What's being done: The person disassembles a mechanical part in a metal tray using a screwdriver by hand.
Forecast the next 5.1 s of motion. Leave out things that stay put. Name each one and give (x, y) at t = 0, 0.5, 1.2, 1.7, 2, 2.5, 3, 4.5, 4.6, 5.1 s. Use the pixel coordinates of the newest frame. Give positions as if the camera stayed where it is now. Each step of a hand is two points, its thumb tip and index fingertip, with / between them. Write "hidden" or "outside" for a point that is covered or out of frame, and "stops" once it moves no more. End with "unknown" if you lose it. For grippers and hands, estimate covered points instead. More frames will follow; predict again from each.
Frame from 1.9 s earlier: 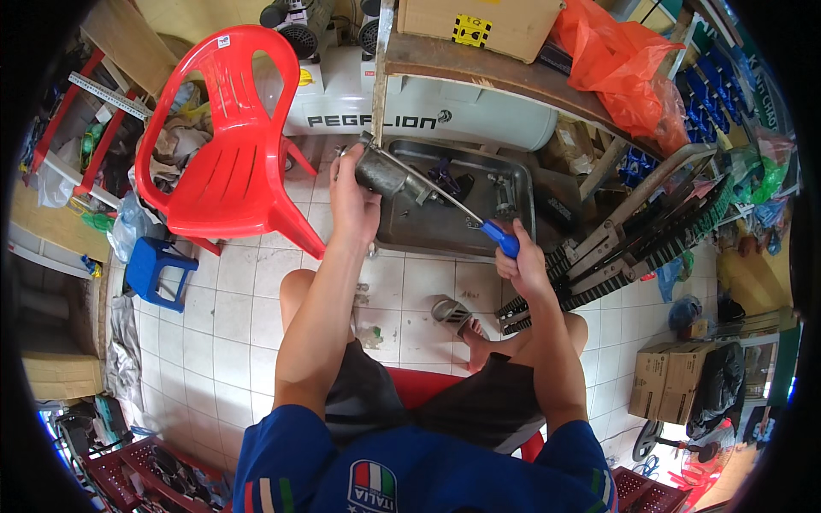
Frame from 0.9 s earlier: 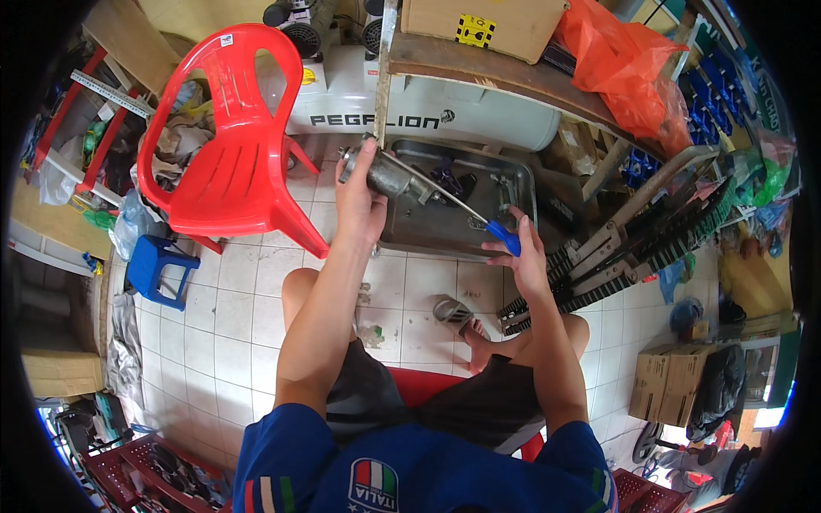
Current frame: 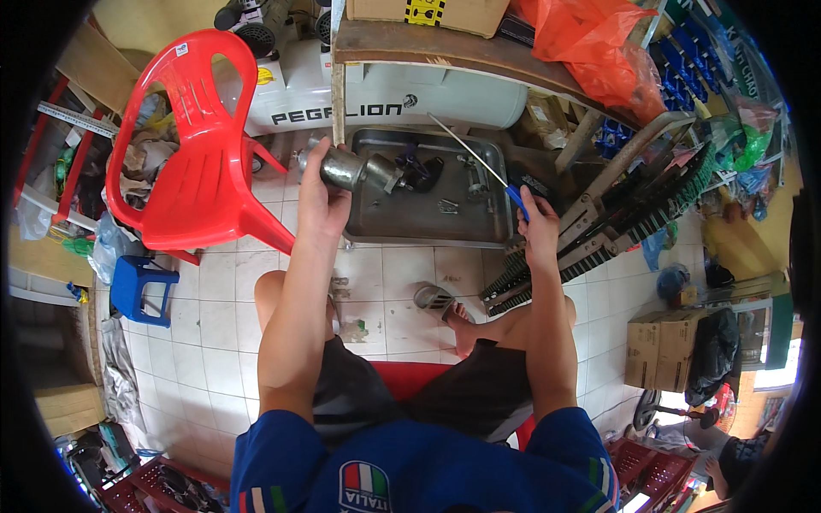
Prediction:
grey cylindrical metal starter motor: (337, 168) (352, 174) (380, 192) (409, 205) (414, 211) stops
long screwdriver with blue handle: (496, 176) (476, 191) (468, 198) stops
left hand: (324, 142)/(329, 144) (339, 146)/(341, 148) (377, 164)/(376, 165) (387, 165)/(408, 173) (404, 173)/(409, 182) (404, 171)/(404, 182) (395, 172)/(402, 184) (388, 173)/(403, 186) stops
right hand: (523, 190)/(519, 197) (484, 207)/(493, 208) (473, 211)/(492, 218) (437, 190)/(436, 189) (428, 190)/(431, 189) (426, 193)/(429, 186) (426, 195)/(428, 191) (423, 197)/(427, 193) stops

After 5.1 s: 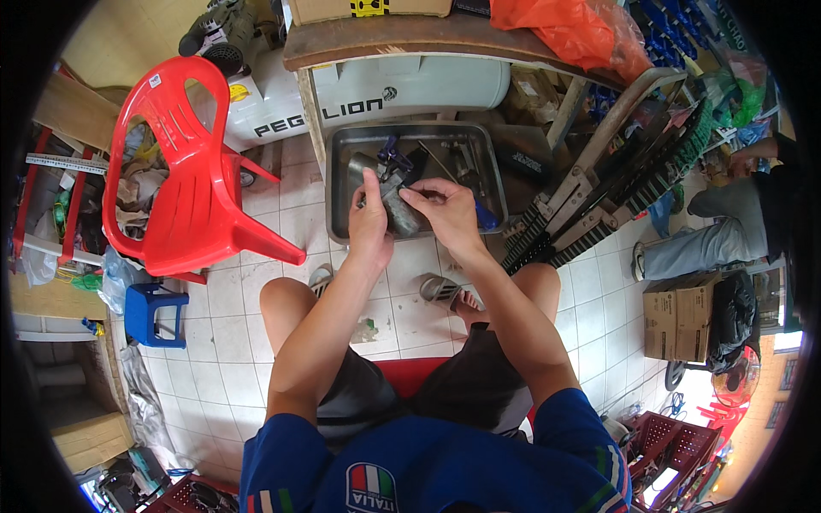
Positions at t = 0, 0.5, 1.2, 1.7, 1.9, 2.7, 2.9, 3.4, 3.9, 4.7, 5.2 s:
grey cylindrical metal starter motor: (398, 209) (325, 175) (307, 175) (308, 174) (325, 175) (403, 183) (398, 188) (415, 206) (419, 250) (423, 188) (420, 231)
long thin bolt: (426, 194) (451, 194) (378, 206) hidden hidden hidden hidden hidden hidden hidden hidden
left hand: (363, 171)/(382, 180) (268, 158)/(317, 150) (243, 162)/(296, 147) (249, 157)/(295, 143) (274, 150)/(317, 145) (412, 196)/(381, 147) (410, 205)/(386, 146) (416, 229)/(404, 152) (403, 270)/(433, 180) (447, 218)/(392, 168) (407, 258)/(412, 186)
right hand: (405, 193)/(409, 192) (434, 191)/(434, 186) (372, 211)/(377, 205) (360, 203)/(372, 196) (366, 181)/(376, 181) (398, 213)/(419, 180) (395, 221)/(412, 179) (406, 241)/(408, 200) (419, 293)/(400, 276) (414, 212)/(429, 184) (427, 259)/(414, 213)

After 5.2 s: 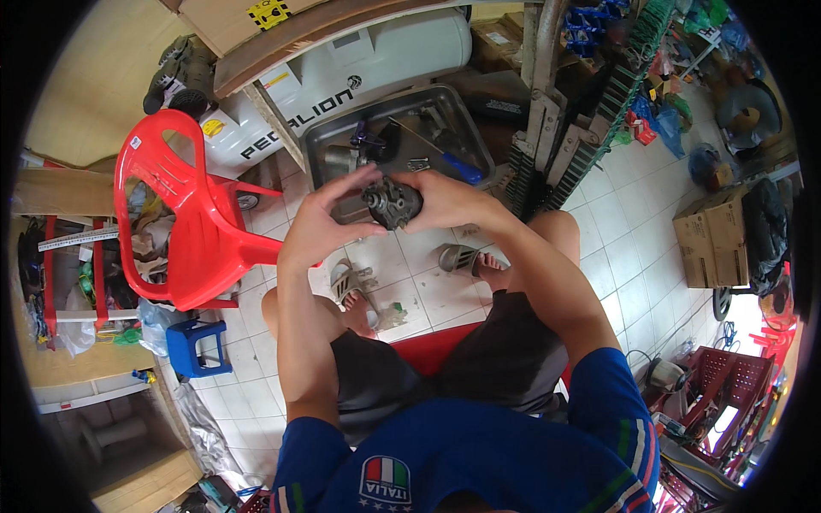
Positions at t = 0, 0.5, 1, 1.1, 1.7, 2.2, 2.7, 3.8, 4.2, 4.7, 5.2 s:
grey cylindrical metal starter motor: (393, 203) (386, 191) stops
left hand: (382, 232)/(369, 162) (389, 197)/(367, 184) (377, 184)/(357, 195) (381, 199)/(357, 179) (393, 208)/(370, 171) (382, 183)/(368, 184) (390, 229)/(380, 164) (392, 204)/(363, 162) (393, 197)/(365, 173) (388, 200)/(354, 165) (387, 220)/(372, 168)
right hand: (407, 228)/(387, 187) (394, 214)/(390, 178) (403, 204)/(394, 169) (399, 207)/(393, 170) (396, 204)/(392, 167) (408, 191)/(392, 161) (402, 206)/(393, 169) stops

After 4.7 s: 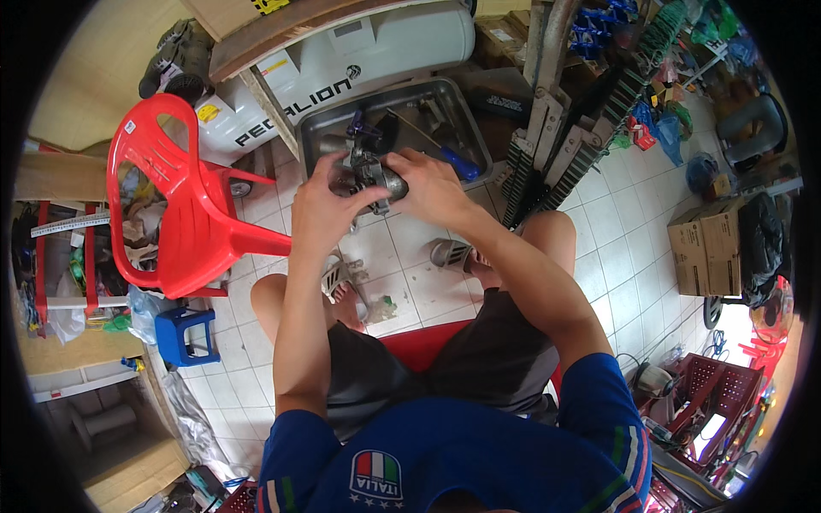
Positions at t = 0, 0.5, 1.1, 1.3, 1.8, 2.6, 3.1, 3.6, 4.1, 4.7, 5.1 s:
left hand: (384, 193)/(350, 156) (382, 213)/(368, 160) (374, 180)/(353, 195) (376, 186)/(353, 188) (384, 220)/(362, 156) (383, 199)/(359, 164) (381, 183)/(356, 181) (379, 219)/(364, 145) (382, 195)/(355, 171) (381, 220)/(373, 147) (384, 213)/(360, 163)

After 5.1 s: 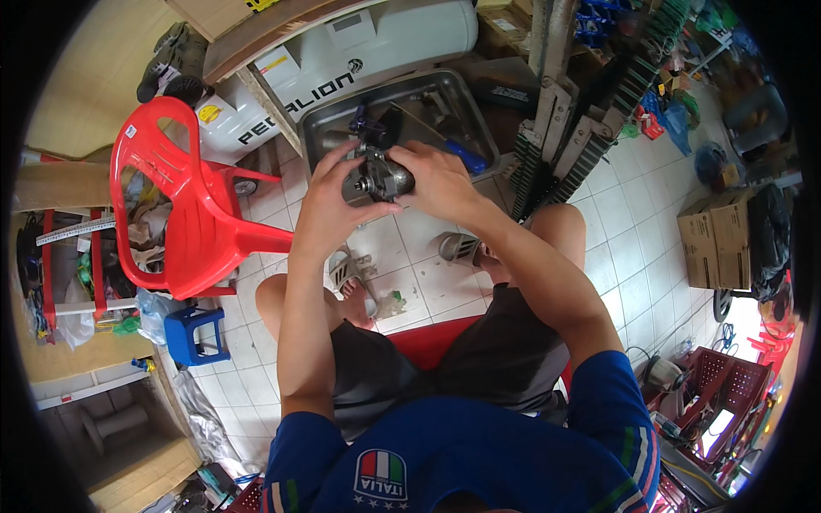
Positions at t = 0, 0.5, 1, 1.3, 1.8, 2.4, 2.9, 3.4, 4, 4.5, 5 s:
grey cylindrical metal starter motor: (386, 177) (388, 184) (391, 178) (391, 180) (393, 182) (394, 181) (391, 182) (396, 166) (392, 172) (390, 156) (369, 154)
left hand: (390, 209)/(364, 158) (381, 177)/(358, 164) (380, 216)/(384, 147) (386, 216)/(371, 152) (384, 180)/(361, 185) (384, 218)/(382, 150) (395, 202)/(367, 172) (401, 209)/(365, 143) (395, 192)/(366, 155) (399, 182)/(364, 144) (407, 169)/(384, 152)
right hand: (401, 195)/(393, 160) (399, 194)/(390, 163) (401, 194)/(395, 158) (400, 201)/(396, 158) (403, 190)/(395, 159) (408, 197)/(400, 161) (403, 196)/(397, 163) (396, 197)/(395, 154) (399, 199)/(393, 155) (389, 184)/(398, 144) (366, 199)/(382, 109)

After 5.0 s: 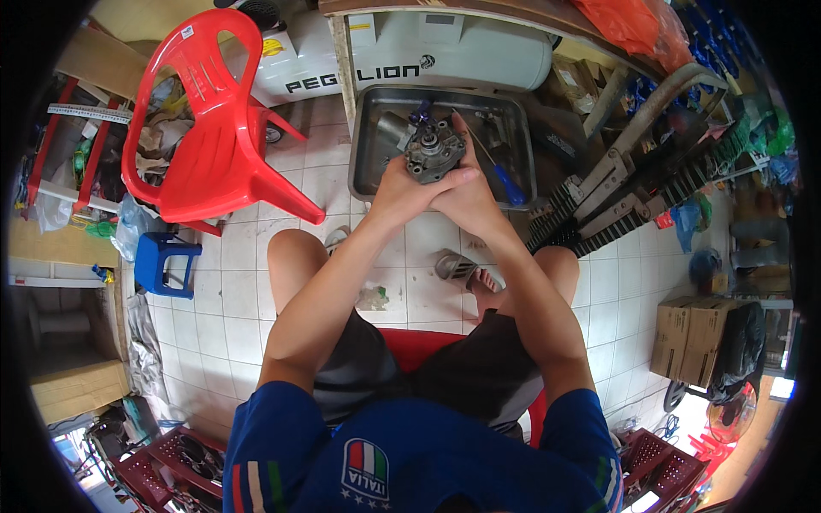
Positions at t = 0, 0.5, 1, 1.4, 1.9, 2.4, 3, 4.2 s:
grey cylindrical metal starter motor: (434, 150) (398, 137) (402, 156) (387, 145) (386, 131) (404, 137) (408, 139) (380, 149)
left hand: (469, 178)/(445, 154) (435, 147)/(424, 136) (374, 128)/(411, 143) (402, 138)/(403, 132) (411, 138)/(399, 125) (427, 151)/(410, 126) (432, 157)/(407, 123) (320, 117)/(392, 121)
right hand: (414, 191)/(460, 114) (502, 123)/(508, 126) (508, 137)/(519, 127) (512, 154)/(517, 146) (501, 169)/(511, 156) (496, 178)/(507, 166) (497, 176)/(509, 168) (526, 184)/(531, 176)

